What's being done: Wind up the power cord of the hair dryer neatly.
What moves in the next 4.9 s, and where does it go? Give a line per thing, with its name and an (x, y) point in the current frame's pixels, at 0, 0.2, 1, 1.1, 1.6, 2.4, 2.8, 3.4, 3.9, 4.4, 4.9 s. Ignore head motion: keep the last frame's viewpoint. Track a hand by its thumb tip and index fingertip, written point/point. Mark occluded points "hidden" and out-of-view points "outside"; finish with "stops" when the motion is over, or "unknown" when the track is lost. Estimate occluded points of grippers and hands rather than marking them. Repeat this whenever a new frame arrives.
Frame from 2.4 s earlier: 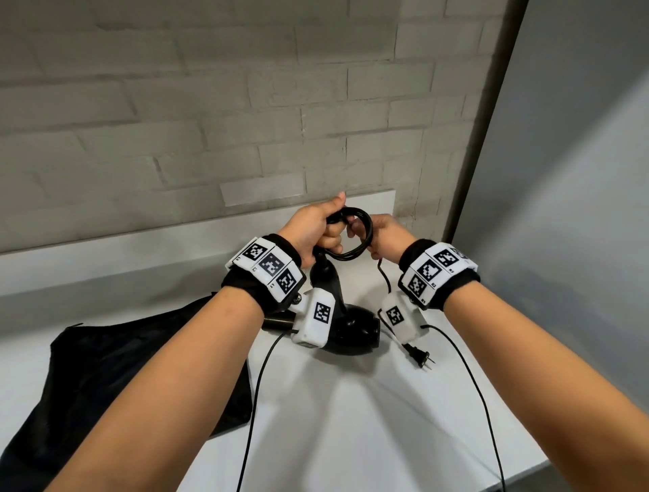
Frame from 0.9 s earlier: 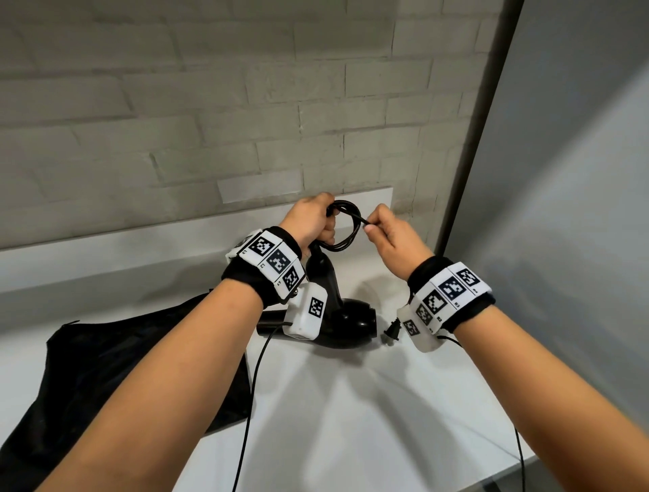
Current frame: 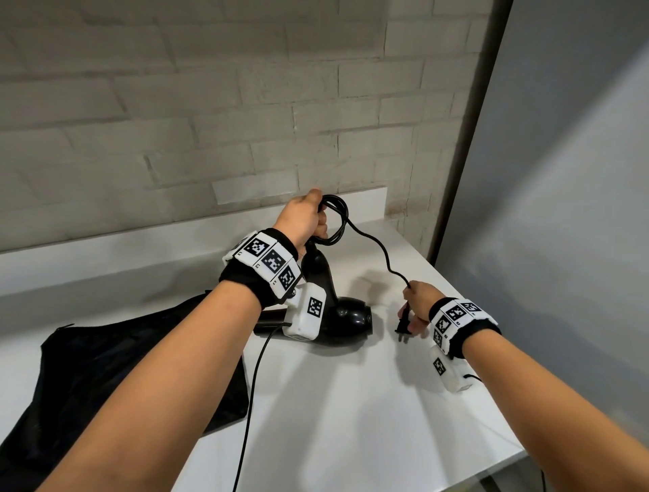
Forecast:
black power cord with plug: (331, 220) (331, 220) (339, 216) (337, 217) (345, 221) (334, 220) (337, 227) (332, 224) (347, 234) (338, 222) (331, 223)
left hand: (318, 189)/(321, 207) (315, 187)/(322, 206) (321, 189)/(331, 209) (319, 189)/(329, 210) (330, 191)/(340, 215) (313, 188)/(323, 204) (327, 184)/(326, 211) (321, 197)/(325, 207) (341, 202)/(344, 213) (320, 186)/(335, 203) (325, 188)/(318, 209)
right hand: (409, 299)/(406, 304) (403, 302)/(403, 302) (355, 213)/(362, 208) (350, 213)/(356, 210) (348, 222)/(354, 211) (390, 273)/(398, 297) (401, 295)/(406, 301) (347, 233)/(340, 239) (351, 212)/(346, 222) (343, 200)/(329, 200) (340, 224)/(326, 205)

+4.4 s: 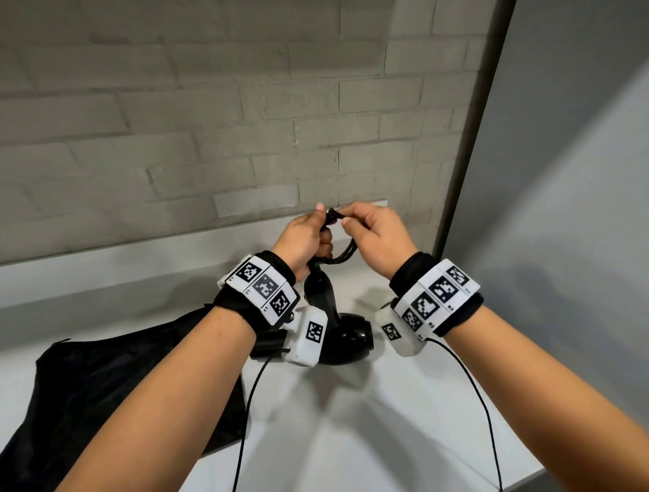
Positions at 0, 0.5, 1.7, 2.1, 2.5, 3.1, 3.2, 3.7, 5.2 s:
left hand: (321, 203)/(336, 219) (326, 205)/(319, 225) (310, 212)/(315, 221) (313, 211)/(316, 220) (316, 210)/(316, 221) (322, 213)/(329, 228) (318, 211)/(328, 228) (312, 208)/(321, 229) (337, 226)/(341, 228)
right hand: (344, 216)/(330, 217) (341, 240)/(327, 221) (399, 288)/(389, 292) (386, 214)/(375, 210) (345, 231)/(339, 227) (336, 246)/(332, 213) (336, 241)/(330, 219) (382, 283)/(388, 303) (351, 210)/(352, 226)

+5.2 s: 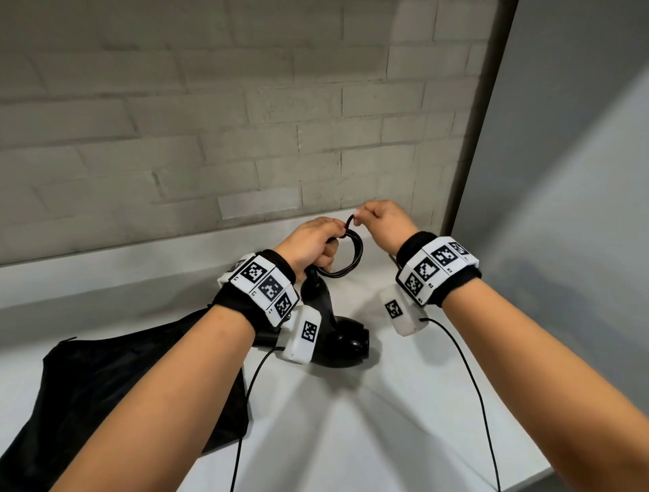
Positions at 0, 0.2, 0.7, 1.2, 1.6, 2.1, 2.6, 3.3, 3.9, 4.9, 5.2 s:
black power cord with plug: (342, 252) (344, 245) (330, 251) (330, 244) (331, 246) (333, 242) (335, 238) (335, 241) (333, 248) (333, 259) (337, 261)
left hand: (339, 228)/(343, 229) (332, 207)/(344, 225) (332, 211)/(329, 233) (330, 213)/(317, 226) (330, 212)/(317, 225) (327, 209)/(317, 224) (319, 206)/(317, 224) (325, 209)/(320, 230) (324, 210)/(326, 232) (336, 233)/(327, 235) (343, 230)/(330, 239)
right hand: (353, 212)/(354, 228) (348, 198)/(347, 213) (337, 235)/(332, 232) (391, 264)/(386, 269) (395, 291)/(392, 294) (377, 225)/(388, 221) (350, 230)/(361, 228) (328, 238)/(342, 229) (337, 257)/(340, 270) (346, 260)/(337, 268) (354, 233)/(344, 239)

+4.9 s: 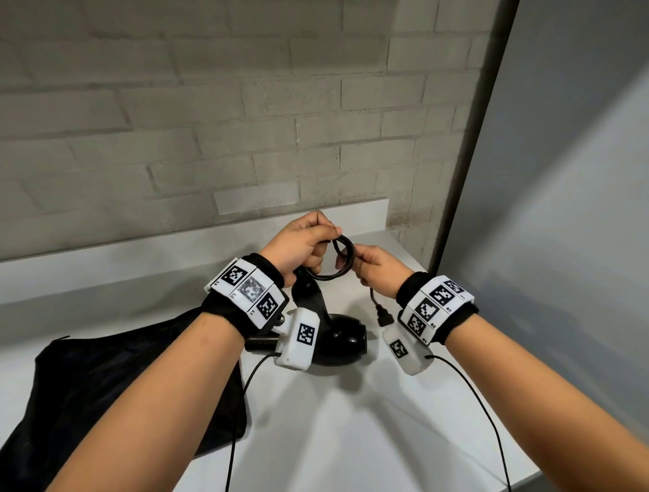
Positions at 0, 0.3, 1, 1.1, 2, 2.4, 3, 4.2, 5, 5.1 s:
black power cord with plug: (333, 257) (337, 258) (329, 242) (330, 240) (334, 235) (331, 237) (326, 237) (331, 246) (334, 253) (335, 253)
left hand: (336, 230)/(326, 233) (343, 227)/(330, 236) (323, 205)/(334, 221) (323, 204)/(335, 217) (320, 210)/(333, 213) (323, 216)/(333, 214) (326, 214)/(340, 217) (339, 224)/(339, 224) (343, 225)/(345, 228) (341, 220)/(349, 233)
right hand: (346, 257)/(337, 266) (354, 230)/(343, 236) (344, 243)/(332, 227) (348, 251)/(335, 237) (391, 213)/(388, 212) (352, 226)/(345, 228) (344, 234)/(334, 223) (363, 279)/(354, 282) (349, 213)/(346, 223) (345, 209)/(344, 219)

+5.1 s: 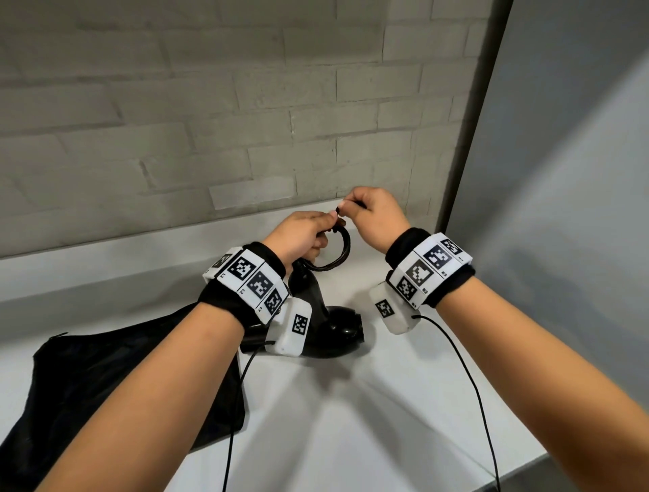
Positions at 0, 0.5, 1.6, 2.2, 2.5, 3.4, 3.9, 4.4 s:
black power cord with plug: (331, 246) (325, 234) (325, 227) (327, 229) (328, 240) (329, 244) (328, 242) (323, 232)
left hand: (336, 213)/(345, 225) (314, 197)/(328, 207) (314, 203)/(326, 203) (318, 206)/(333, 205) (324, 205)/(333, 212) (341, 217)/(341, 225) (332, 208)/(343, 225) (317, 201)/(326, 203)
right hand: (340, 201)/(339, 212) (353, 235)/(352, 244) (328, 229)/(331, 226) (322, 233)/(317, 220) (354, 261)/(363, 276) (346, 231)/(333, 239) (343, 199)/(342, 211) (358, 232)/(344, 235)

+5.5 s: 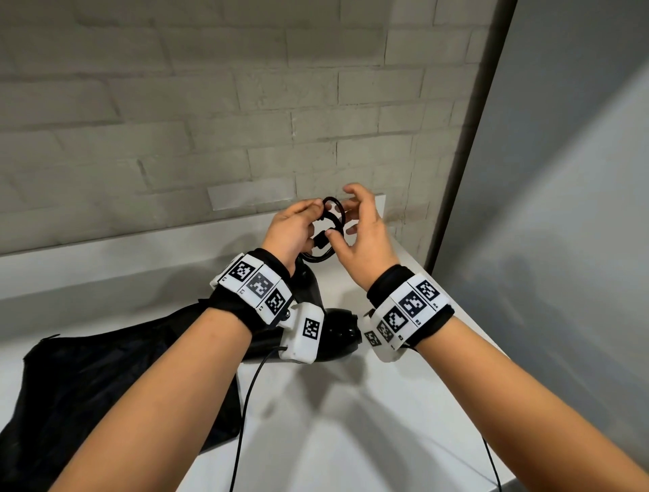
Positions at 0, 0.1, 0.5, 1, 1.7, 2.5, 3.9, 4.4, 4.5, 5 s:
left hand: (318, 207)/(327, 204) (319, 207)/(327, 203) (329, 198)/(331, 208) (334, 229)/(334, 214) (337, 216)/(336, 220) (328, 204)/(330, 206) (317, 193)/(325, 208) (325, 207)/(327, 203) (328, 214)/(328, 202) (332, 218)/(324, 200)
right hand: (330, 228)/(339, 192) (332, 221)/(331, 198) (333, 228)/(335, 225) (341, 246)/(320, 236) (343, 213)/(340, 215) (371, 208)/(352, 207) (322, 238)/(318, 221) (316, 247)/(319, 224) (319, 245)/(321, 222) (330, 242)/(334, 230)

